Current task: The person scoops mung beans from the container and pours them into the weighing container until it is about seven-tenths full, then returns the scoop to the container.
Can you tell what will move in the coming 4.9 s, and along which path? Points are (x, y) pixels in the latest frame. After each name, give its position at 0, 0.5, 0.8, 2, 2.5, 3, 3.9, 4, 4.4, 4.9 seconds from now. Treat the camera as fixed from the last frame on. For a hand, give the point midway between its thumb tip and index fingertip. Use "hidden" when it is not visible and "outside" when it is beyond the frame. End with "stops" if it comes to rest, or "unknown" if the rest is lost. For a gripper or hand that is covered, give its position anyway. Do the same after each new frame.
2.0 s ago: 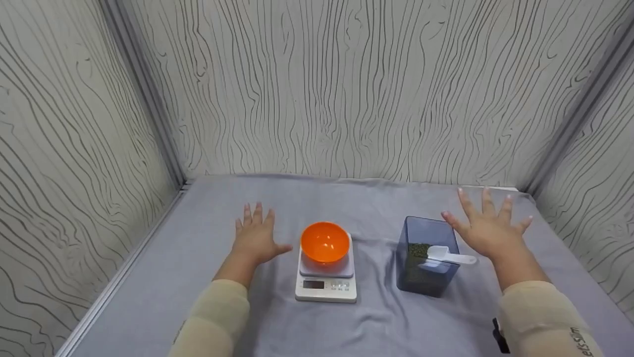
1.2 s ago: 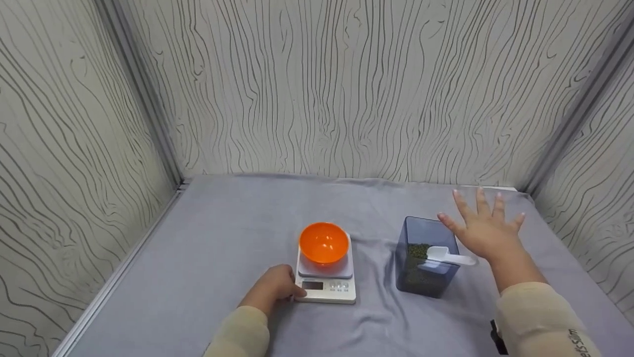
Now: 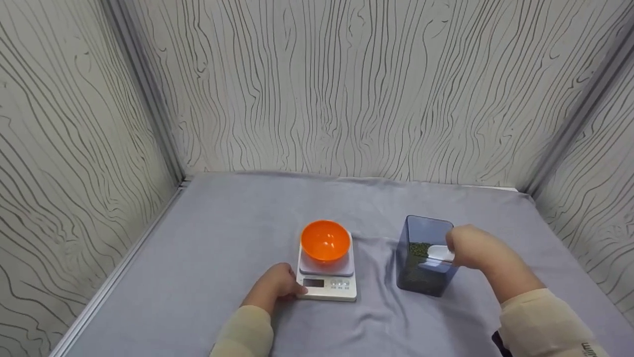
white plastic scoop: (445, 254) (445, 249) (444, 249) (426, 251) (423, 251) (421, 248) (431, 248) (431, 247) (438, 247) (443, 248)
right hand: (461, 267) (471, 253) (466, 248) (443, 260) (437, 263) (438, 258) (450, 258) (451, 258) (459, 259) (466, 262)

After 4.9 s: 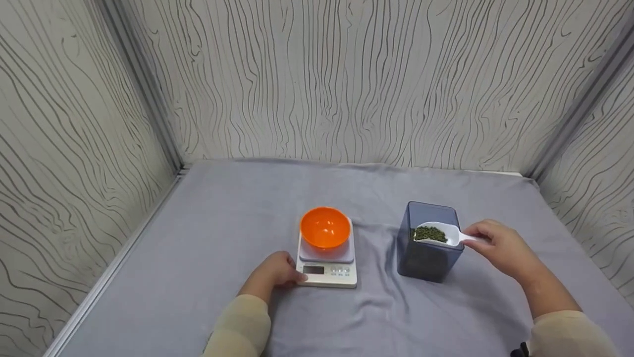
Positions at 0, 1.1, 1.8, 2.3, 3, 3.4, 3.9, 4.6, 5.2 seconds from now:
white plastic scoop: (445, 234) (446, 229) (411, 212) (369, 215) (355, 223) (353, 221) (353, 220) (352, 219) (371, 209)
right hand: (468, 249) (469, 244) (435, 226) (394, 228) (376, 234) (374, 230) (373, 230) (372, 228) (393, 218)

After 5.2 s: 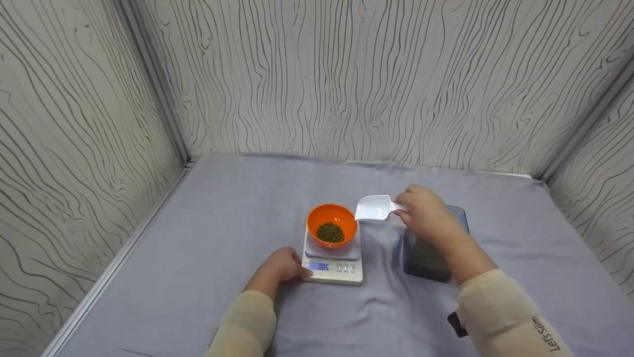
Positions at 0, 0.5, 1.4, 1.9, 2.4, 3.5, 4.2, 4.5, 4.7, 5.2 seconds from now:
white plastic scoop: (379, 207) (421, 195) (453, 216) (441, 236) (432, 236) (432, 232) (439, 236) (443, 236) (445, 234) (450, 233)
right hand: (402, 217) (444, 207) (477, 222) (458, 237) (448, 242) (448, 243) (459, 244) (464, 246) (466, 246) (472, 246)

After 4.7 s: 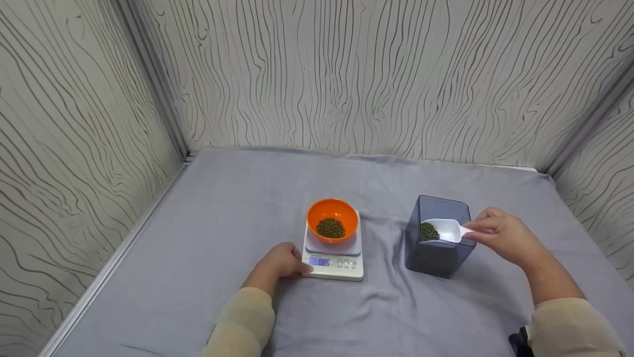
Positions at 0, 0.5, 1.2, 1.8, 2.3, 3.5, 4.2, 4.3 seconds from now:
white plastic scoop: (448, 230) (452, 228) (458, 225) (448, 218) (403, 203) (362, 208) stops
right hand: (469, 242) (476, 242) (485, 240) (473, 231) (427, 215) (384, 217) stops

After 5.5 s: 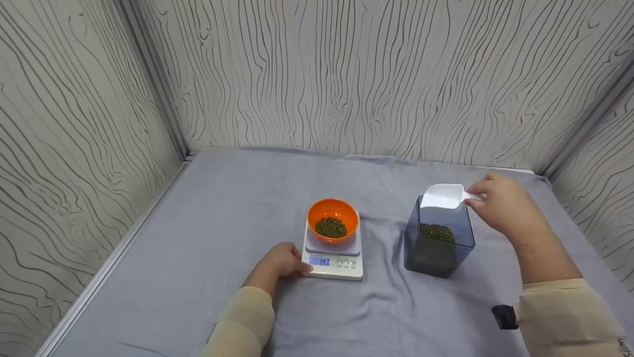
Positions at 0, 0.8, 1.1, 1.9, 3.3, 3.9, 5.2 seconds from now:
white plastic scoop: (450, 195) (447, 235) (442, 236) (433, 231) (457, 224) (460, 220) (370, 211)
right hand: (473, 207) (465, 240) (457, 244) (448, 242) (481, 238) (484, 236) (392, 222)

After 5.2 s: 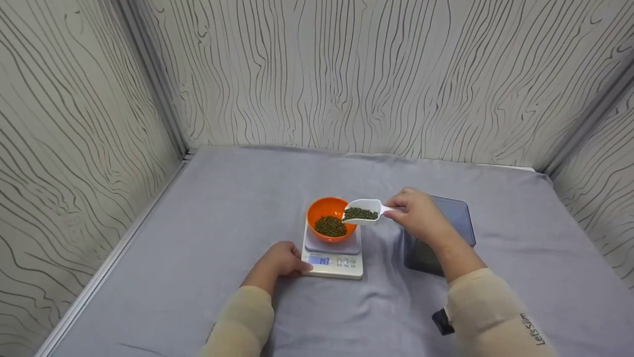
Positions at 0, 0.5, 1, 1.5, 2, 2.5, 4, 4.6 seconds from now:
white plastic scoop: (369, 210) (360, 211) (357, 208) (365, 206) (409, 194) (448, 197) (439, 233) (433, 229)
right hand: (392, 221) (381, 221) (379, 219) (388, 215) (431, 205) (472, 207) (456, 242) (450, 241)

